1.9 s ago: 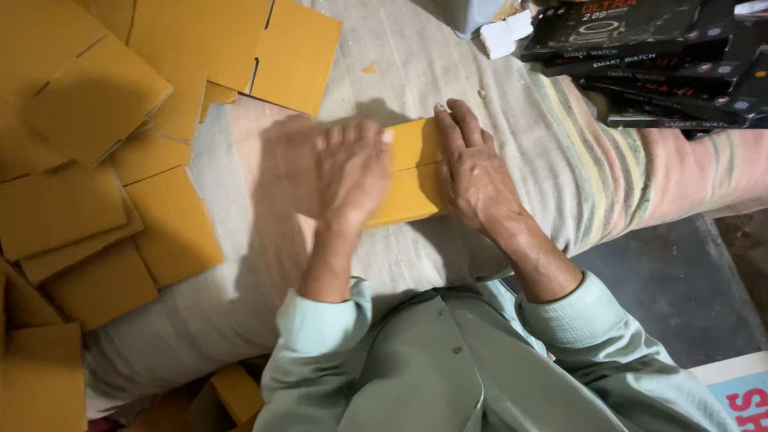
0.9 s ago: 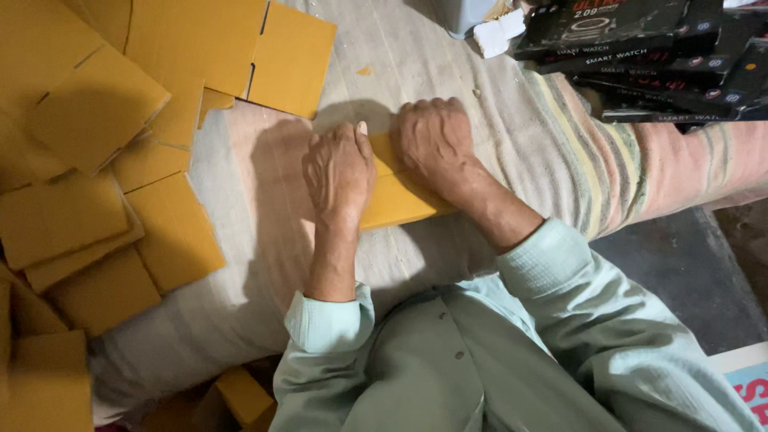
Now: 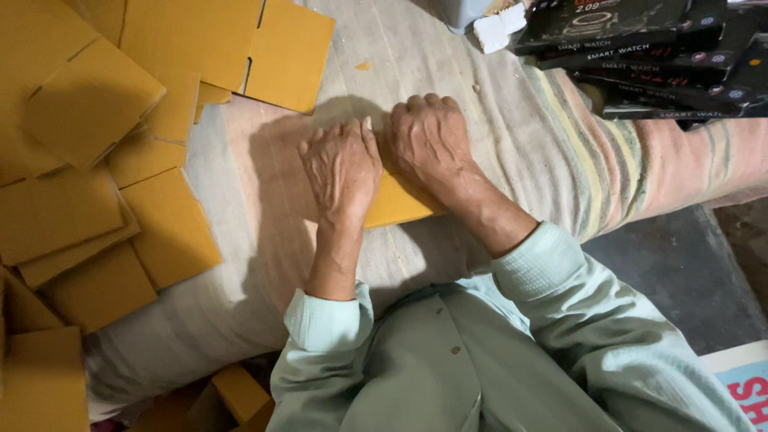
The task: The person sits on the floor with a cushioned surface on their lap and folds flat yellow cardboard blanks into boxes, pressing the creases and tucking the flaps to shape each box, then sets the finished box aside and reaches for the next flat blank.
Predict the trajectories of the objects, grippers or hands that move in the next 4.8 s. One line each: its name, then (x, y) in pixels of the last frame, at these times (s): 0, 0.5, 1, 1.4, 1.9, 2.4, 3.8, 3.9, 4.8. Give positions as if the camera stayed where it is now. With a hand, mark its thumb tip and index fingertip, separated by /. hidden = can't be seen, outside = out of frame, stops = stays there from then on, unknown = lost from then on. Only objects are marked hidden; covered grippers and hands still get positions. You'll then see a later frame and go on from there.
yellow cardboard box: (390, 172) (384, 168) (378, 166) (368, 162) (364, 158) (363, 159) (359, 160) (357, 160) (350, 160)
left hand: (364, 127)/(356, 141) (356, 115)/(351, 128) (372, 222)/(352, 144) (350, 224)/(313, 153) (366, 205)/(313, 147) (358, 215)/(313, 157) (346, 221)/(310, 166) (348, 219)/(309, 167) (352, 216)/(321, 161)
right hand: (388, 128)/(405, 128) (366, 144)/(374, 129) (367, 230)/(367, 141) (415, 196)/(411, 127) (386, 199)/(400, 131) (416, 190)/(409, 137) (391, 203)/(374, 155) (399, 198)/(385, 149) (392, 196)/(378, 145)

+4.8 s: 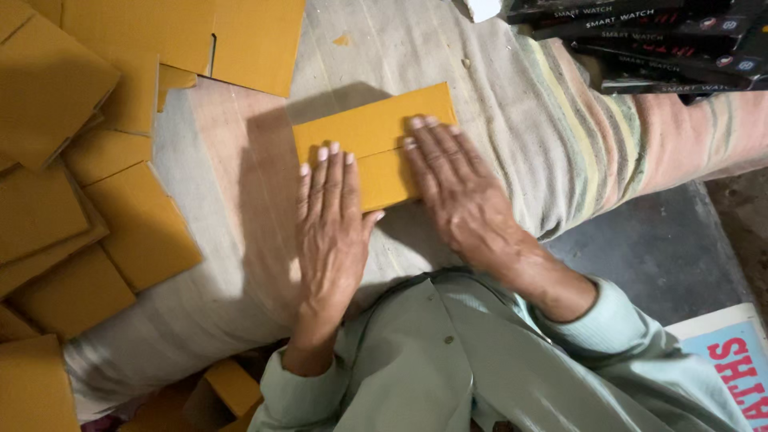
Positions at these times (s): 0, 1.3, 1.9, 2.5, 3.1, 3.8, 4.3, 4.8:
yellow cardboard box: (378, 151) (373, 145) (375, 149) (386, 156) (386, 134) (376, 176) (383, 173) (376, 189)
left hand: (381, 212)/(345, 154) (347, 131)/(343, 98) (320, 165)/(322, 149) (293, 221)/(269, 159) (275, 149)/(278, 121) (319, 223)/(296, 204) (363, 203)/(354, 208) (414, 233)/(377, 143)
right hand: (428, 190)/(412, 134) (361, 136)/(352, 92) (424, 152)/(427, 117) (506, 144)/(484, 105) (465, 175)/(477, 125) (454, 222)/(465, 162) (450, 162)/(454, 109) (463, 143)/(459, 99)

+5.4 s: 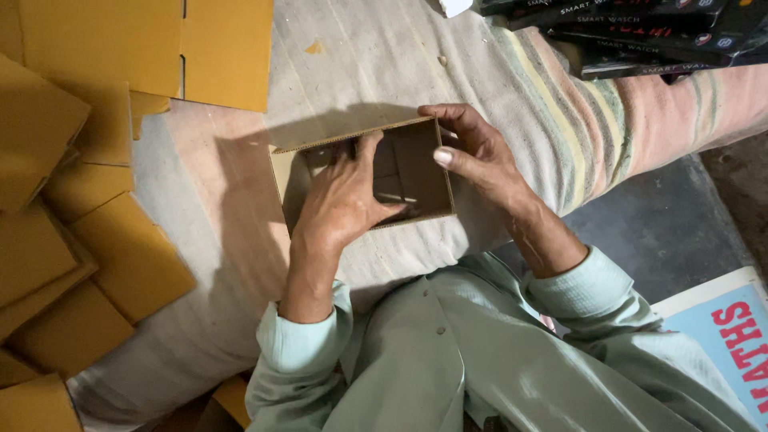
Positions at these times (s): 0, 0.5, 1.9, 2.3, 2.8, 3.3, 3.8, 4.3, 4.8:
yellow cardboard box: (364, 178) (365, 170) (366, 163) (363, 154) (396, 136) (385, 135) (383, 140) (395, 139) (399, 142)
left hand: (407, 204)/(378, 125) (409, 203)/(384, 120) (319, 200)/(306, 179) (301, 175)/(292, 149) (358, 186)/(339, 152) (339, 159)/(288, 103) (352, 169)/(332, 126) (301, 201)/(276, 133) (388, 121)/(360, 87)
right hand: (440, 154)/(427, 114) (425, 150)/(423, 111) (388, 197)/(391, 108) (451, 144)/(423, 106) (439, 132)/(435, 123) (442, 121)/(445, 46) (410, 146)/(432, 80) (298, 181)/(298, 124) (392, 118)/(403, 68)

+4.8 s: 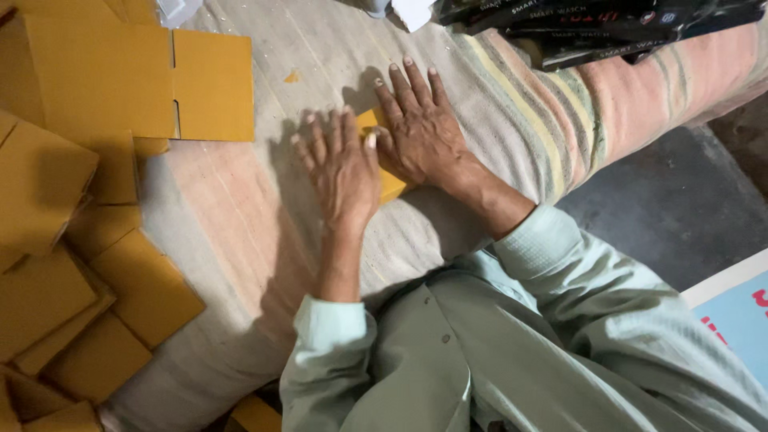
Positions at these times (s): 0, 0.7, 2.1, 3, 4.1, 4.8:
yellow cardboard box: (386, 151) (380, 154) (373, 180) (367, 191) (366, 187) (370, 182)
left hand: (372, 133)/(344, 105) (355, 126)/(340, 127) (338, 163)/(333, 166) (344, 185)/(329, 153) (381, 235)/(323, 183) (361, 220)/(342, 174)
right hand: (376, 130)/(382, 83) (382, 122)/(386, 87) (335, 160)/(345, 145) (362, 169)/(361, 131) (397, 216)/(379, 158) (384, 211)/(358, 171)

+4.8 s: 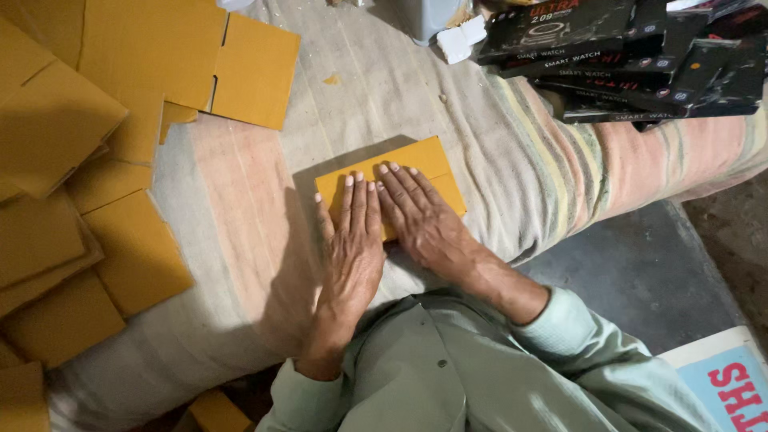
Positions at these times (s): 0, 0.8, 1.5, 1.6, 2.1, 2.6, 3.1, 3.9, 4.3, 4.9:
left hand: (370, 229)/(366, 180) (376, 246)/(344, 190) (388, 226)/(346, 186) (386, 213)/(355, 176) (384, 208)/(352, 172) (372, 192)/(341, 161) (370, 182)/(352, 146) (346, 171)/(323, 145) (372, 215)/(355, 181) (372, 195)/(350, 161)
right hand: (398, 222)/(382, 180) (428, 216)/(411, 170) (401, 223)/(404, 166) (391, 210)/(396, 160) (392, 198)/(406, 149) (382, 187)/(396, 139) (371, 174)/(375, 135) (385, 162)/(410, 123) (376, 213)/(384, 165) (371, 193)/(386, 144)

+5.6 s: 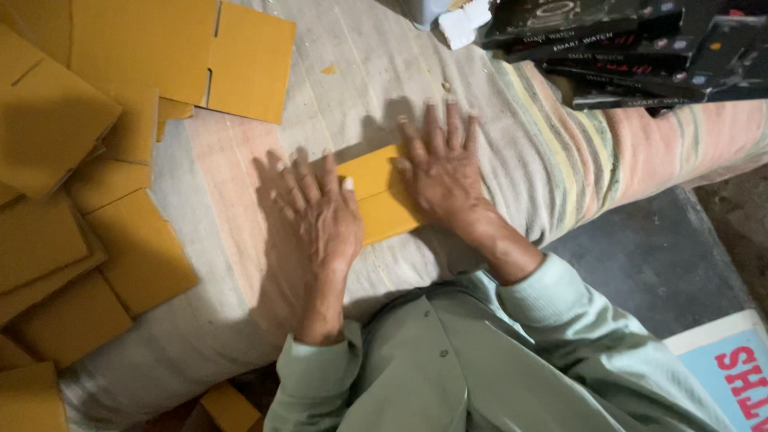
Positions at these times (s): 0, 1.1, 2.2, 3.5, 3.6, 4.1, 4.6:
left hand: (351, 183)/(324, 150) (361, 170)/(334, 139) (364, 176)/(337, 144) (348, 180)/(323, 147) (363, 175)/(354, 148) (342, 153)/(332, 157) (364, 144)/(353, 153)
right hand: (390, 155)/(399, 110) (385, 152)/(395, 106) (385, 159)/(395, 109) (405, 151)/(412, 107) (360, 170)/(359, 145) (391, 128)/(408, 130) (379, 137)/(402, 133)

